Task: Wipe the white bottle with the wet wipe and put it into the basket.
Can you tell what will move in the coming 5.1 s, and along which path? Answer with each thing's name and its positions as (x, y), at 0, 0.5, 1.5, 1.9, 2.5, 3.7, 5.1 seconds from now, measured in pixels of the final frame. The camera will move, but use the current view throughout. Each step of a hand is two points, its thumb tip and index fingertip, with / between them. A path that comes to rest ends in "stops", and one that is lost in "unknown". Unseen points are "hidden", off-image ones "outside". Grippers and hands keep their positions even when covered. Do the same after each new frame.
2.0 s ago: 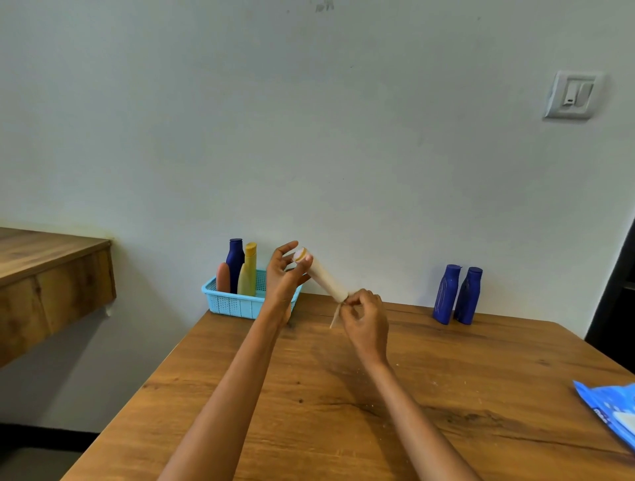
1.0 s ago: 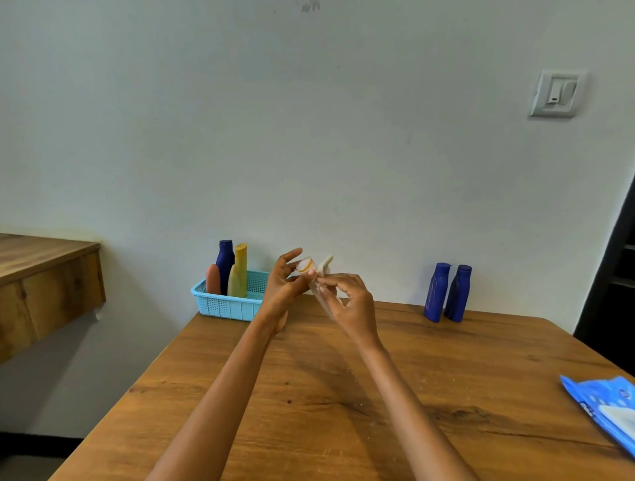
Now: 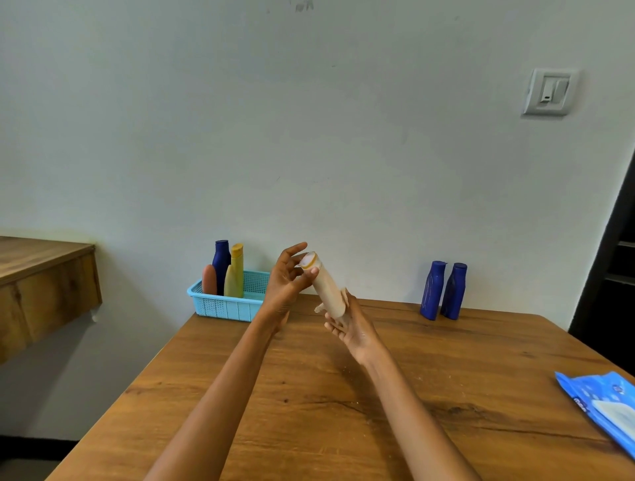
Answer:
white bottle: (326, 287) (323, 286) (306, 276) (323, 299) (319, 326) (329, 328) (322, 305)
crumpled wet wipe: (332, 309) (342, 310) (319, 274) (332, 279) (334, 304) (342, 291) (338, 310)
left hand: (320, 267)/(308, 244) (321, 272)/(308, 247) (302, 261)/(288, 239) (324, 279)/(314, 253) (337, 311)/(324, 276) (334, 312)/(328, 298) (327, 290)/(316, 275)
right hand: (342, 291)/(332, 300) (338, 287)/(336, 300) (320, 291)/(319, 271) (333, 279)/(333, 271) (339, 292)/(332, 292) (344, 295)/(336, 291) (330, 290)/(326, 295)

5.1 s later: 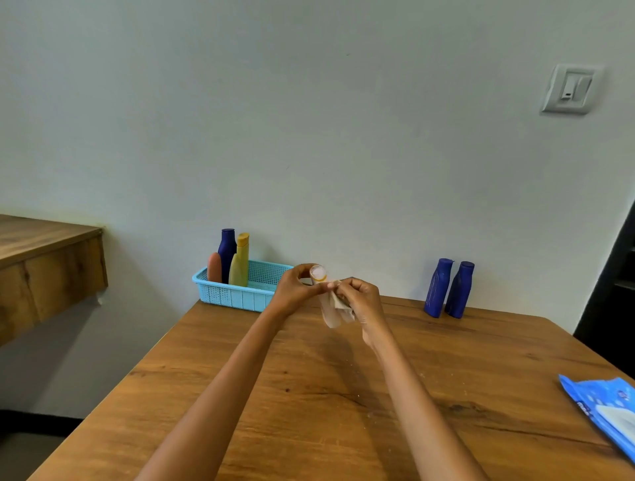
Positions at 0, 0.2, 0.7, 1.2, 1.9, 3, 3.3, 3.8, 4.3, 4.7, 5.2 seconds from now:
white bottle: (326, 298) (335, 304) (333, 288) (323, 279) (339, 298) (329, 284) (331, 293) (304, 277) (280, 240) (270, 254) (252, 271)
crumpled wet wipe: (342, 303) (343, 278) (346, 288) (342, 299) (349, 294) (354, 303) (356, 331) (342, 336) (335, 367) stops
left hand: (332, 283)/(322, 267) (340, 287)/(332, 271) (335, 274)/(324, 257) (323, 259)/(307, 247) (343, 289)/(339, 262) (340, 283)/(325, 253) (344, 280)/(326, 255) (320, 260)/(297, 234) (296, 224)/(280, 205) (286, 238)/(272, 219) (261, 249)/(258, 246)
right hand: (335, 282)/(331, 287) (342, 277)/(340, 271) (347, 283)/(345, 283) (345, 293)/(343, 287) (351, 291)/(343, 285) (357, 291)/(344, 306) (357, 326)/(360, 340) (343, 337)/(344, 336) (329, 331)/(331, 324) (266, 250)/(283, 227) (246, 264)/(259, 244)

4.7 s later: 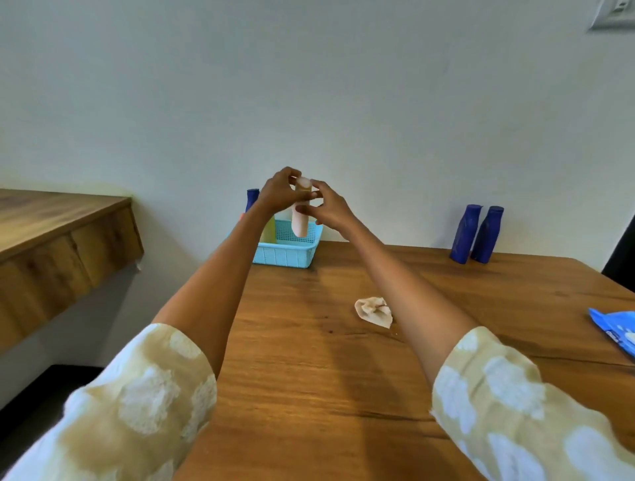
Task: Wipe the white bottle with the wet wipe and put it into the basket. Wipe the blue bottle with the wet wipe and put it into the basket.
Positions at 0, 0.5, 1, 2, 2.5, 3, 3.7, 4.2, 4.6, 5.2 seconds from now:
white bottle: (301, 210) (283, 229) stops
crumpled wet wipe: (374, 311) (374, 311) (374, 311) (381, 303) (444, 251) (496, 216) (473, 185) (437, 184) (429, 187) (431, 186)
dark blue bottle: (465, 234) (465, 234) (465, 234) (465, 234) (465, 234) (464, 236) (452, 219) (434, 204) (425, 202) (423, 209)
left hand: (315, 193)/(299, 175) (290, 206)/(286, 204) (288, 197)/(287, 206) (365, 280)/(368, 278) (436, 238)/(442, 250) (479, 217)/(463, 213) (450, 189)/(456, 186) (430, 167)/(433, 167) (419, 164)/(423, 166) (421, 176)/(421, 177)
right hand: (297, 206)/(310, 182) (276, 222)/(287, 202) (280, 229)/(297, 205) (390, 298)/(376, 292) (444, 245)/(447, 243) (503, 212)/(507, 206) (488, 179)/(485, 164) (443, 172)/(441, 168) (433, 175)/(431, 171) (434, 181)/(434, 168)

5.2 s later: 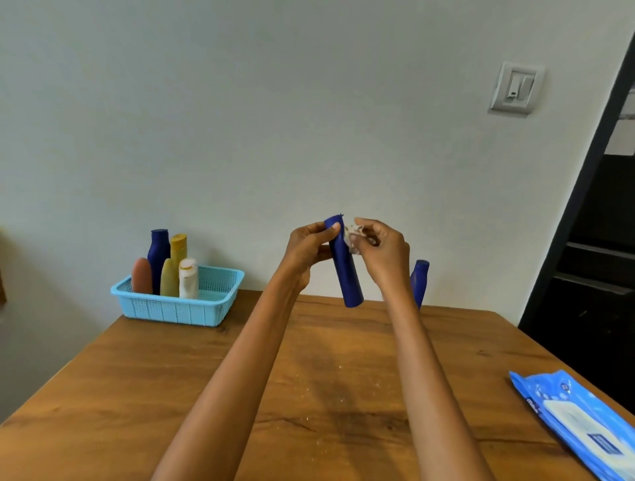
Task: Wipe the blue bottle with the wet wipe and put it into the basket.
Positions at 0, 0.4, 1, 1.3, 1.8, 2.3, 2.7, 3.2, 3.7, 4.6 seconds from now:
crumpled wet wipe: (353, 237) (355, 241) (342, 242) (352, 254) (344, 259) (350, 252) (362, 284) (357, 239) (357, 247) (334, 260)
dark blue bottle: (344, 262) (345, 260) (341, 259) (337, 257) (329, 252) (334, 258) (333, 257) (346, 279) (348, 274) (333, 266)
left hand: (340, 226)/(342, 227) (340, 226)/(342, 227) (335, 223)/(338, 224) (329, 224)/(329, 223) (319, 220)/(315, 219) (324, 224)/(326, 224) (325, 225)/(328, 222) (344, 243)/(350, 241) (345, 239)/(344, 237) (325, 226)/(315, 235)
right hand: (353, 233)/(353, 220) (353, 233)/(356, 221) (337, 235)/(337, 231) (351, 248)/(348, 244) (342, 257)/(337, 251) (350, 246)/(347, 238) (358, 273)/(356, 278) (357, 234)/(359, 226) (355, 240)/(351, 237) (329, 258)/(327, 250)

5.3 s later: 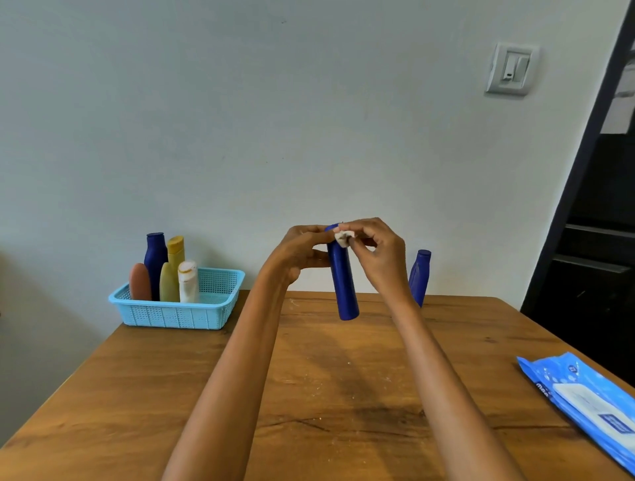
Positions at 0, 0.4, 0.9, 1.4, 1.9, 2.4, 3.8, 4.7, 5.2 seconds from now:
crumpled wet wipe: (343, 237) (354, 241) (361, 258) (358, 279) (365, 262) (356, 285) (350, 277) (340, 252) (346, 260)
dark blue bottle: (341, 273) (341, 271) (342, 264) (328, 247) (331, 259) (328, 301) (330, 305) (338, 277) (339, 277)
left hand: (339, 231)/(339, 233) (336, 232)/(343, 230) (335, 226)/(339, 225) (314, 217)/(309, 212) (333, 223)/(322, 222) (344, 270)/(323, 262) (338, 274)/(334, 268) (331, 236)/(333, 235) (332, 237)/(332, 236)
right hand: (347, 234)/(341, 223) (351, 234)/(348, 232) (364, 253)/(351, 252) (356, 273)/(352, 275) (365, 248)/(363, 258) (353, 278)/(350, 280) (344, 270)/(345, 266) (337, 242)/(338, 243) (341, 247)/(345, 250)

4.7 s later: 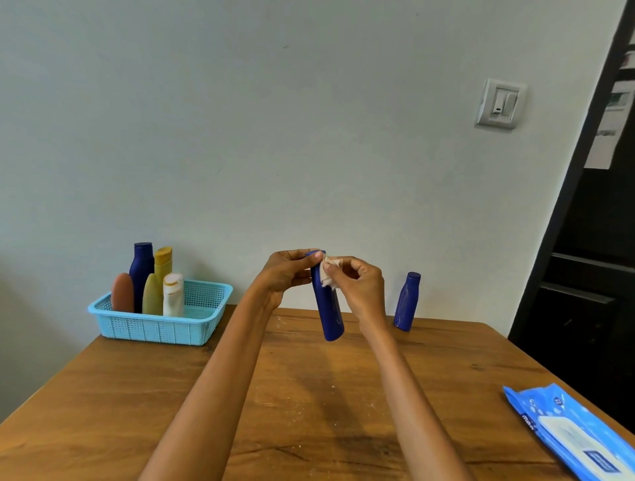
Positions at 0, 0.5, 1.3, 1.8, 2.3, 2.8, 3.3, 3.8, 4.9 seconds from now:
crumpled wet wipe: (329, 272) (335, 281) (340, 287) (341, 284) (329, 284) (352, 288) (351, 288) (351, 269) (338, 288)
dark blue bottle: (326, 298) (327, 298) (323, 286) (322, 281) (313, 272) (332, 284) (337, 290) (341, 303) (324, 284)
left hand: (321, 255)/(323, 254) (322, 256)/(323, 255) (311, 244)/(311, 247) (308, 242)/(306, 245) (295, 242)/(290, 242) (315, 247)/(316, 247) (330, 254)/(331, 250) (339, 266)/(341, 261) (314, 251)/(312, 247)
right hand: (326, 262)/(328, 263) (331, 267)/(335, 270) (335, 274)/(335, 281) (337, 271)/(335, 275) (325, 275)/(328, 272) (349, 276)/(347, 281) (354, 270)/(345, 271) (349, 263)/(346, 254) (337, 274)/(331, 269)

